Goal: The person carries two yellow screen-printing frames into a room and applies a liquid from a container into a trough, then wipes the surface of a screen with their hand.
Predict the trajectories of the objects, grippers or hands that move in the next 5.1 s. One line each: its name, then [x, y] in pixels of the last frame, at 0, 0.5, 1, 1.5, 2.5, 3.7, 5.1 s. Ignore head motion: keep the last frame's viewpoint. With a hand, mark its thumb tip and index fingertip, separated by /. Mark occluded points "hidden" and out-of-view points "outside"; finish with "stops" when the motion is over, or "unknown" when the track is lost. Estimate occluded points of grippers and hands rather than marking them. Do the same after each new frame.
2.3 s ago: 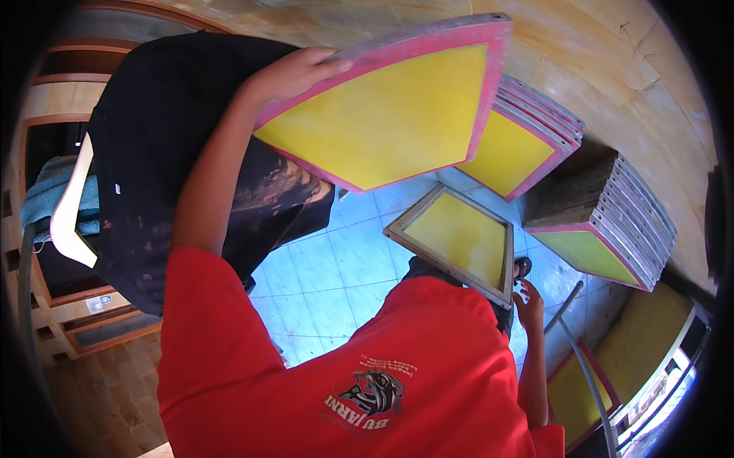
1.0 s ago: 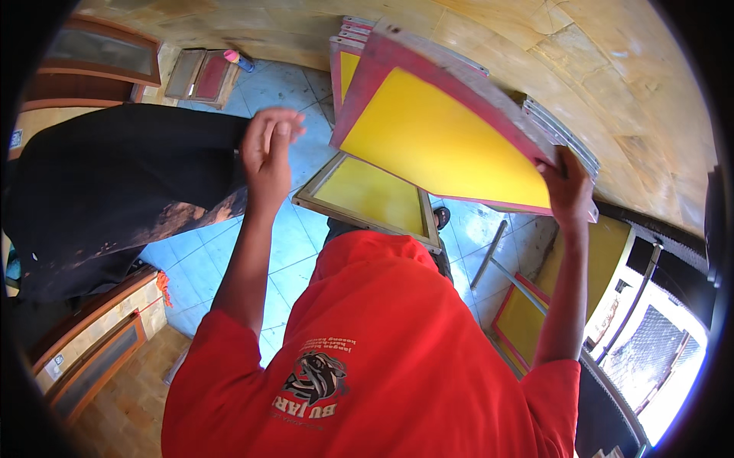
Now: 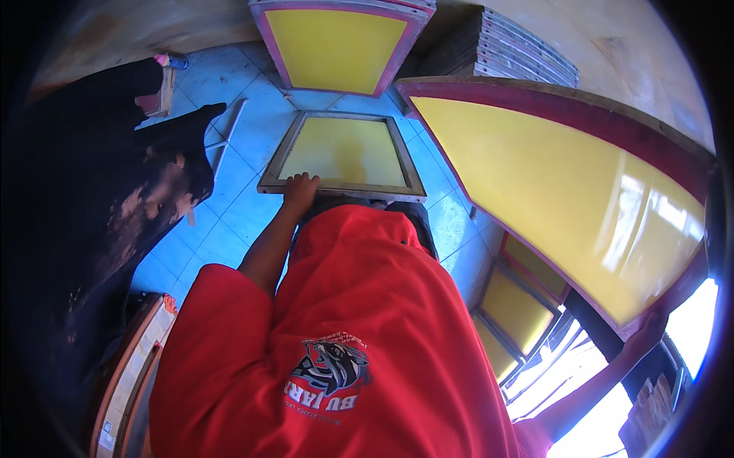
pink-framed bright yellow screen: [526, 218] [534, 273] [460, 347] [411, 356] [410, 367] [387, 309] [349, 292]
pink-framed pale yellow screen: [342, 155] [354, 169] [319, 191] [318, 185] [423, 200] [355, 98] [334, 56]
left hand: [310, 188]/[313, 183] [307, 186]/[311, 176] [298, 150]/[276, 142] [272, 122]/[249, 109] [441, 194]/[400, 130] [287, 93]/[288, 79] [287, 21]/outside

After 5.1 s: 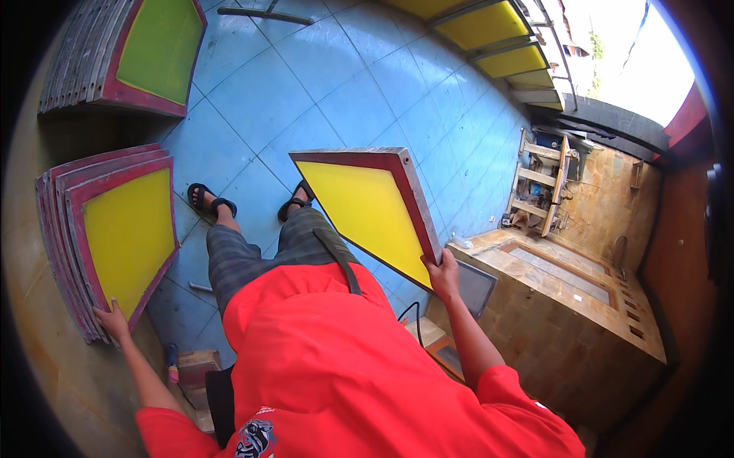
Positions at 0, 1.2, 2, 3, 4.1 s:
pink-framed bright yellow screen: [369, 212] [494, 163] [489, 13] outside [517, 82]
pink-framed pale yellow screen: [126, 235] [181, 200] stops
gray-green-framed yellow screen: [430, 7] [430, 7] [430, 7] [430, 7] outside
left hand: [109, 298]/[91, 305] [490, 167]/[503, 153] [490, 3]/outside outside outside
right hand: [426, 257]/[432, 253] [497, 177]/[502, 174] [467, 183]/[465, 183] [514, 113]/[510, 118] [529, 101]/[531, 101]

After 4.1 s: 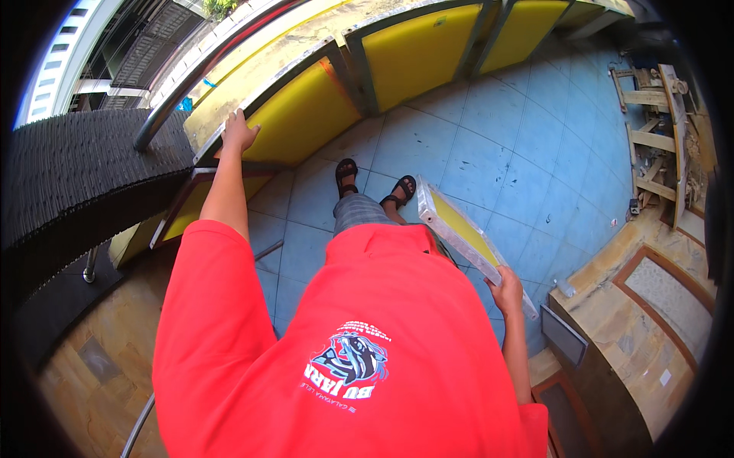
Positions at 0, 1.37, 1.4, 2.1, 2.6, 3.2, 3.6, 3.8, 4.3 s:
pink-framed bright yellow screen: [468, 240] [484, 275] [486, 277] [471, 275] [466, 272] [453, 279] [445, 278] [442, 278] [469, 296]
gray-green-framed yellow screen: [295, 114] [223, 270] [224, 278] [273, 338] [309, 338] [327, 334] [329, 330] [332, 331] [324, 329]
left hand: [256, 128]/[237, 107] [182, 367]/[182, 356] [188, 374]/[188, 362] [259, 404]/[258, 398] [304, 381]/[299, 380] [328, 369]/[323, 366] [332, 365]/[328, 362] stops
right hand: [488, 280]/[497, 271] [501, 293]/[505, 288] [502, 294]/[506, 289] [499, 291]/[503, 287] [497, 291]/[501, 284] [489, 302]/[495, 295] [481, 304]/[487, 296] [478, 305]/[484, 297] [498, 300]/[507, 295]

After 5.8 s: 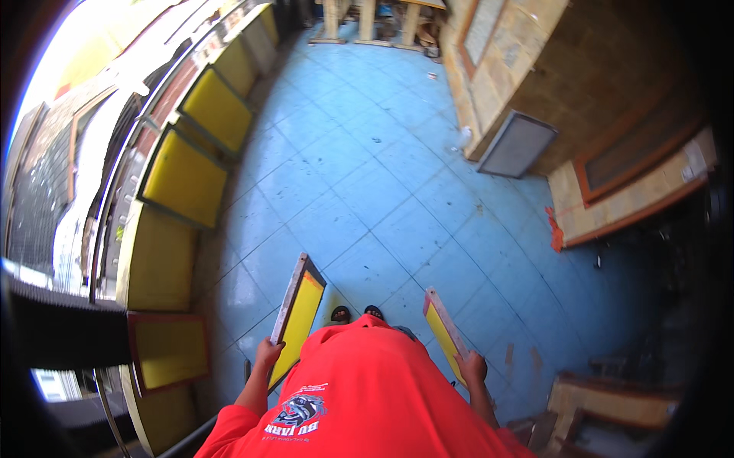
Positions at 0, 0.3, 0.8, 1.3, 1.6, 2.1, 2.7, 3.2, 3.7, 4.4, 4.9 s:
pink-framed bright yellow screen: [447, 335] [444, 359] [460, 359] [510, 368] [538, 363] [574, 348] [604, 315] [600, 312] [575, 319] [584, 326] [578, 346]
gray-green-framed yellow screen: [296, 321] [310, 309] [343, 282] [436, 272] [520, 240] [579, 206] [623, 169] [640, 142] [647, 151] [646, 164] [656, 222]
left hand: [283, 345]/[276, 342] [287, 330]/[280, 327] [325, 297]/[312, 292] [423, 270]/[408, 267] [505, 217]/[492, 217] [551, 201]/[550, 205] [569, 209]/[570, 204] [582, 174]/[583, 169] [585, 171]/[587, 168] [573, 165]/[573, 161] [643, 209]/[636, 196]
right hand: [455, 356]/[468, 359] [456, 377]/[467, 382] [462, 396]/[463, 404] [509, 388]/[507, 399] [535, 382]/[533, 393] [578, 371]/[572, 379] [609, 329]/[608, 338] [606, 333]/[604, 345] [577, 352]/[578, 356] [587, 346]/[581, 358] [582, 353]/[575, 361]

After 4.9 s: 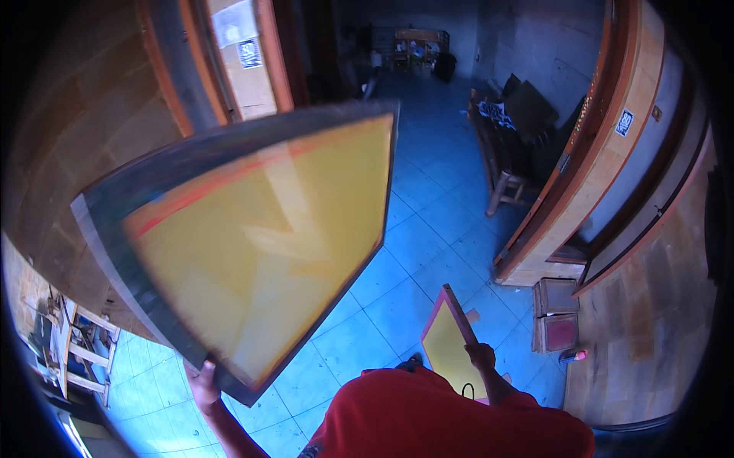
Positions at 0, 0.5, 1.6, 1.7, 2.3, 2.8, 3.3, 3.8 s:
pink-framed bright yellow screen: [453, 347] [480, 315] [471, 132] [468, 123] [458, 96] [440, 78] [414, 62] [386, 56]
gray-green-framed yellow screen: [264, 240] [368, 256] [414, 149] [414, 142] [408, 107] [403, 96] [388, 87] [376, 78]
left hand: [208, 362]/[199, 337] [345, 270]/[332, 277] [409, 156]/[406, 159] [412, 147]/[406, 152] [406, 107]/[402, 113] [406, 97]/[403, 101] [387, 86]/[386, 90] [379, 76]/[378, 78]
right hand: [465, 346]/[472, 351] [493, 326]/[502, 329] [483, 134]/[490, 138] [479, 125]/[486, 128] [466, 97]/[469, 96] [446, 77]/[447, 76] [418, 62]/[418, 61] [389, 54]/[386, 53]

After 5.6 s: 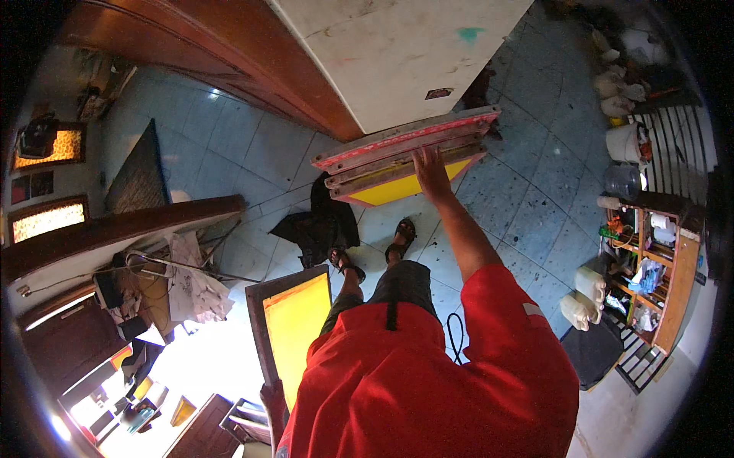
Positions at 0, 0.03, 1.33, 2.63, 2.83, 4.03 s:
pink-framed bright yellow screen: [407, 181] [406, 180] [446, 256] [438, 185] [443, 176] [442, 238]
gray-green-framed yellow screen: [295, 332] [295, 333] [341, 230] [426, 155] [428, 146] [429, 189]
bunch of white-mesh screens: [404, 160] [404, 160] [437, 226] [427, 178] [431, 168] [432, 205]
left hand: [279, 380]/[275, 387] [280, 381]/[275, 388] [284, 255]/[273, 248] [398, 168]/[388, 151] [401, 168]/[394, 144] [443, 327]/[459, 305]
right hand: [420, 167]/[415, 150] [419, 165]/[414, 147] [442, 241]/[439, 228] [414, 179]/[410, 166] [414, 173]/[409, 158] [474, 295]/[462, 273]

